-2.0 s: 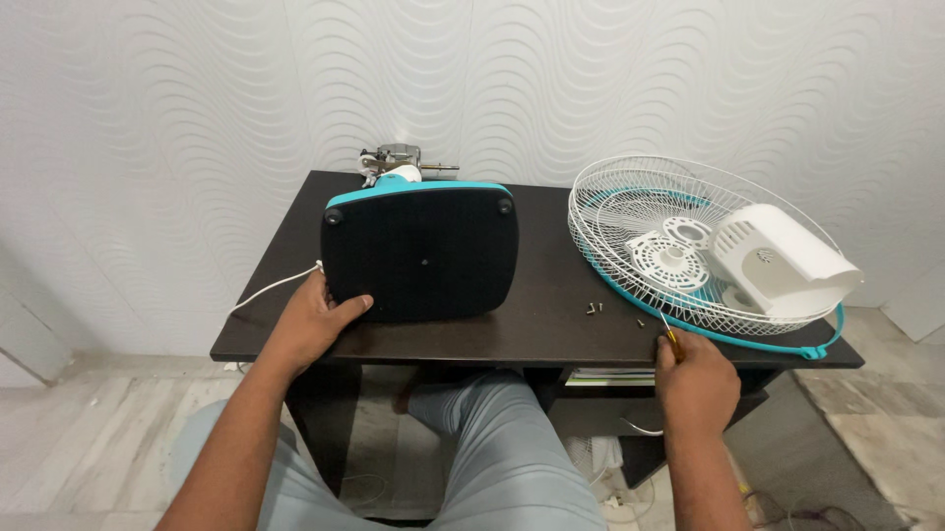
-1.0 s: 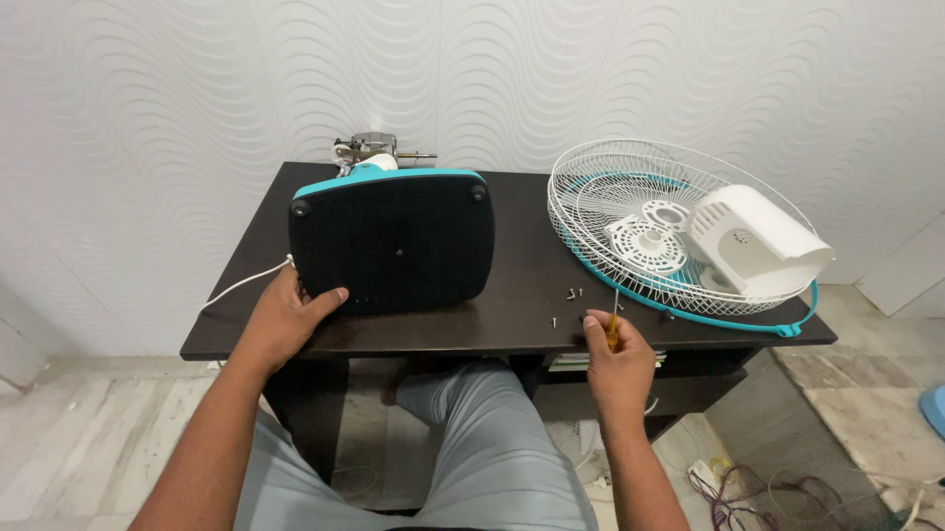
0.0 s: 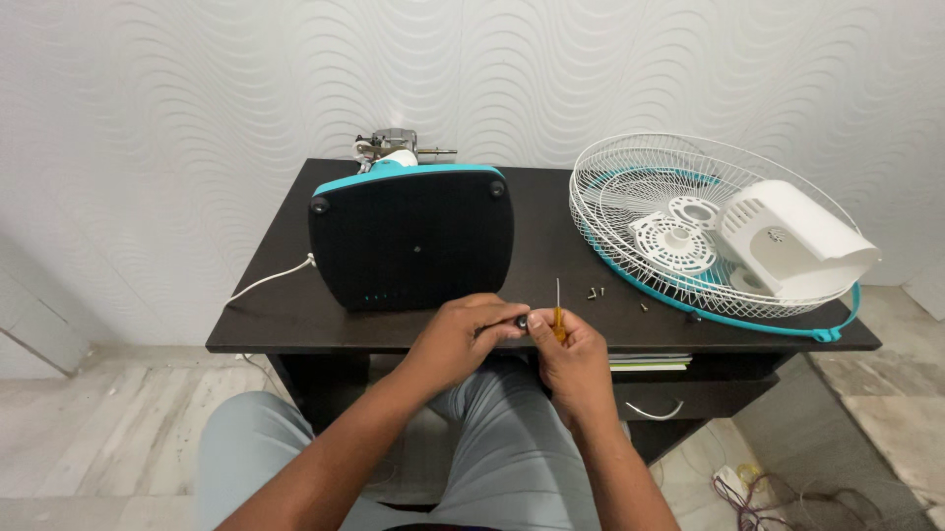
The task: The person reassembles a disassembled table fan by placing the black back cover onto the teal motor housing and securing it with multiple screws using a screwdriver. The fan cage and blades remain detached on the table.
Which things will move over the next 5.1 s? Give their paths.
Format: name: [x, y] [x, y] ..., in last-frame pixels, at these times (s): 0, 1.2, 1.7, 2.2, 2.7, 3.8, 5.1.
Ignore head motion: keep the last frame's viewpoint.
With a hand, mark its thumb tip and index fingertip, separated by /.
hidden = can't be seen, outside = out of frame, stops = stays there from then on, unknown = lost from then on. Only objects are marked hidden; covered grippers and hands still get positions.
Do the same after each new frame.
teal fan body with black base cover: [416, 246] [416, 246] [416, 246] [416, 246] [416, 246] [470, 230] [476, 232]
yellow-handled screwdriver: [558, 316] [534, 295] [536, 297] [533, 296] [537, 291] [441, 297] [442, 291]
black rubber foot: [521, 320] [501, 298] [502, 300] [504, 299] [512, 301] [419, 295] [411, 296]
left hand: [517, 331]/[526, 306] [500, 304]/[503, 288] [501, 310]/[505, 293] [489, 300]/[492, 287] [362, 293]/[346, 283] [423, 260]/[414, 260] [421, 270]/[422, 260]
right hand: [534, 315]/[524, 322] [511, 297]/[506, 297] [507, 305]/[510, 296] [510, 302]/[515, 298] [515, 301]/[517, 306] [423, 304]/[423, 298] [416, 299]/[427, 305]

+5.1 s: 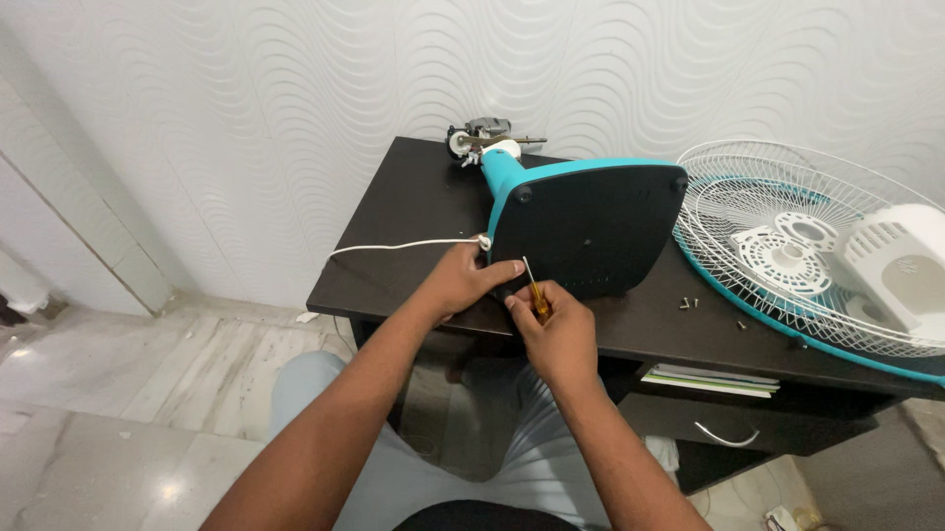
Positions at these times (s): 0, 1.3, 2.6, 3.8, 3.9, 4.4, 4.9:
yellow-handled screwdriver: [537, 294] [548, 324] stops
left hand: [518, 269]/[516, 259] [515, 291]/[514, 270] [516, 290]/[516, 274] [514, 286]/[510, 271] stops
right hand: [511, 299]/[520, 306] [548, 335]/[553, 313] [545, 327]/[559, 334] [551, 337]/[567, 327] [546, 336]/[563, 334] [544, 341]/[565, 330] [542, 339]/[563, 325]

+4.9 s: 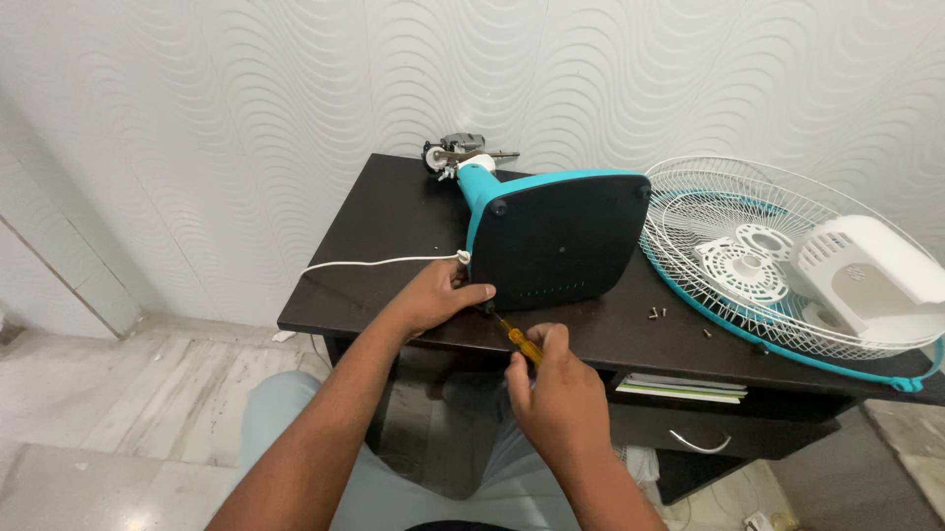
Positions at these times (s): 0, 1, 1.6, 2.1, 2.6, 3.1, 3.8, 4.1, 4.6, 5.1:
yellow-handled screwdriver: [517, 338] [512, 335] [515, 333] [507, 329] [496, 328] [499, 329] [504, 322] [496, 316] stops
right hand: [516, 350]/[536, 336] [517, 348]/[529, 339] [514, 342]/[531, 331] [514, 332]/[500, 341] [500, 354]/[512, 335] [505, 333]/[512, 327] [514, 321]/[496, 327] [507, 350]/[508, 318] [511, 321]/[502, 321] [509, 343]/[506, 326]

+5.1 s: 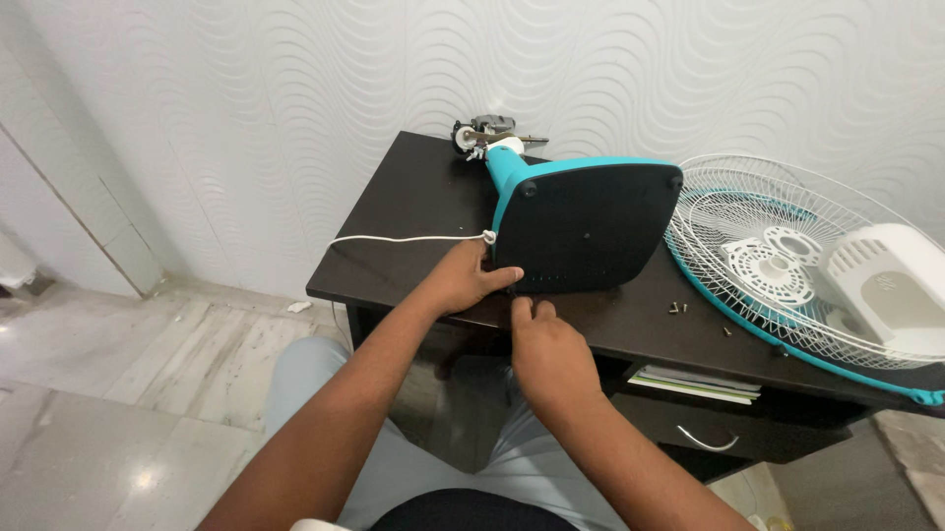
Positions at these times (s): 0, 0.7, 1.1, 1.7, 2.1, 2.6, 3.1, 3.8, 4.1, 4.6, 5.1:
teal fan body with black base cover: [585, 233] [582, 231] [583, 232] [583, 231] [577, 233] [558, 235] [548, 237] stops
yellow-handled screwdriver: [517, 302] [521, 306] [519, 304] [521, 306] [514, 313] [603, 328] [821, 363] [805, 358] [758, 358] [632, 292] [630, 295]
black rubber foot: [511, 291] [508, 288] [508, 288] [510, 288] [504, 289] [483, 291] [476, 293] stops
black rubber foot: [780, 351] [780, 351] [780, 351] [780, 351] [780, 351] [780, 351] [769, 350] [754, 349] [749, 349] hidden hidden
left hand: [518, 276]/[510, 258] [516, 276]/[509, 261] [516, 276]/[506, 262] [518, 275]/[512, 256] [523, 275]/[503, 259] [505, 267]/[495, 245] [499, 271]/[485, 248] stops
right hand: [530, 328]/[528, 311] [534, 303]/[523, 307] [526, 341]/[531, 306] [531, 302]/[517, 312] [522, 313]/[504, 319] [580, 320]/[586, 344] [790, 353]/[819, 362] [784, 356]/[801, 358] [736, 353]/[753, 349] [607, 290]/[607, 283] [603, 302]/[601, 298]

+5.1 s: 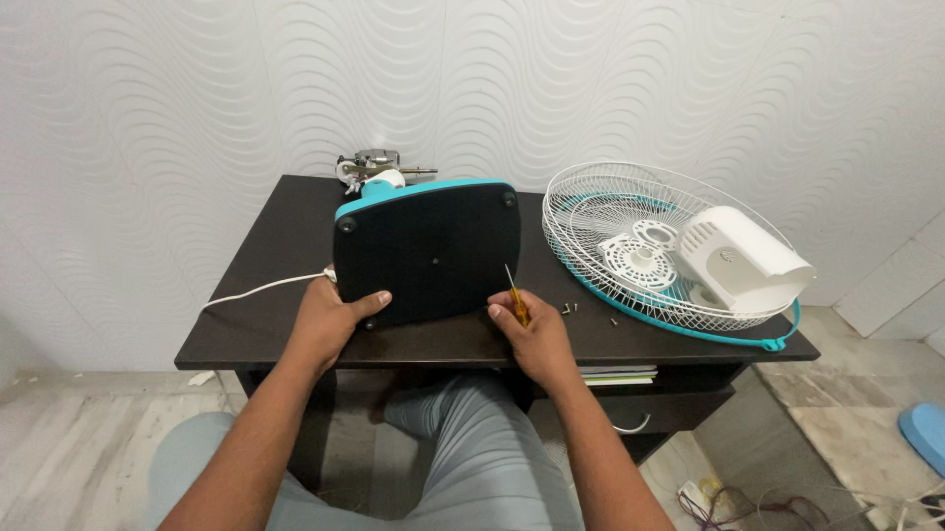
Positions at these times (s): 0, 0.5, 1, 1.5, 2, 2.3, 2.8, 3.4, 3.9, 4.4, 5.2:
left hand: [389, 299]/[373, 279] [390, 298]/[374, 275] [390, 298]/[373, 279] [390, 298]/[376, 278] [390, 299]/[376, 277] [391, 299]/[374, 280] [390, 298]/[372, 279] [388, 298]/[372, 279] [390, 298]/[373, 278] [390, 297]/[373, 275] [382, 278]/[370, 271]
right hand: [494, 310]/[493, 306] [480, 332]/[491, 320] [477, 334]/[482, 321] [476, 326]/[500, 331] [499, 306]/[510, 311] [501, 302]/[499, 308] [509, 306]/[501, 299] [506, 306]/[501, 299] [513, 295]/[504, 297] [511, 306]/[504, 305] [508, 308]/[504, 308]

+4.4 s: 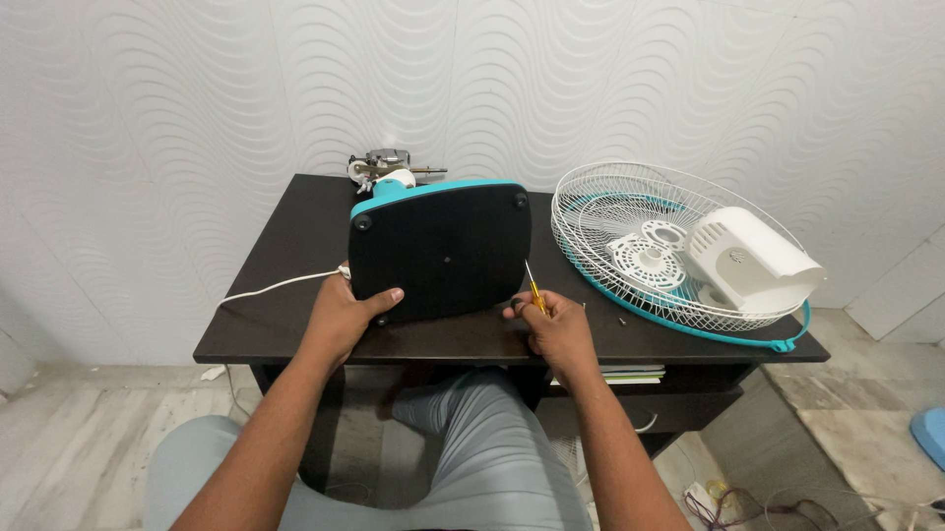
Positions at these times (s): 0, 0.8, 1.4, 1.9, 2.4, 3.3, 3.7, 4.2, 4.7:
teal fan body with black base cover: [446, 257] [441, 257] [423, 260] [419, 258] [421, 259] [414, 255] [392, 247] [380, 242] [442, 219]
yellow-handled screwdriver: [536, 295] [534, 296] [519, 301] [510, 305] [512, 302] [504, 294] [496, 287] [489, 289] [515, 283]
black rubber foot: [381, 320] [375, 319] hidden hidden hidden hidden [326, 311] [310, 301] [347, 262]
black rubber foot: [515, 305] [509, 307] [497, 312] [490, 315] [490, 313] [489, 299] [477, 291] [462, 289] [488, 288]
left hand: [400, 295]/[383, 273] [393, 275]/[381, 269] [368, 251]/[363, 262] [362, 250]/[358, 257] [364, 252]/[360, 259] [352, 250]/[348, 252] [320, 251]/[325, 245] [449, 285]/[456, 285] [476, 281]/[483, 282]
right hand: [520, 303]/[514, 303] [517, 306]/[513, 306] [501, 312]/[502, 308] [494, 320]/[497, 310] [492, 316]/[499, 310] [488, 303]/[493, 290] [477, 293]/[480, 284] [467, 288]/[464, 285] [493, 284]/[496, 291]

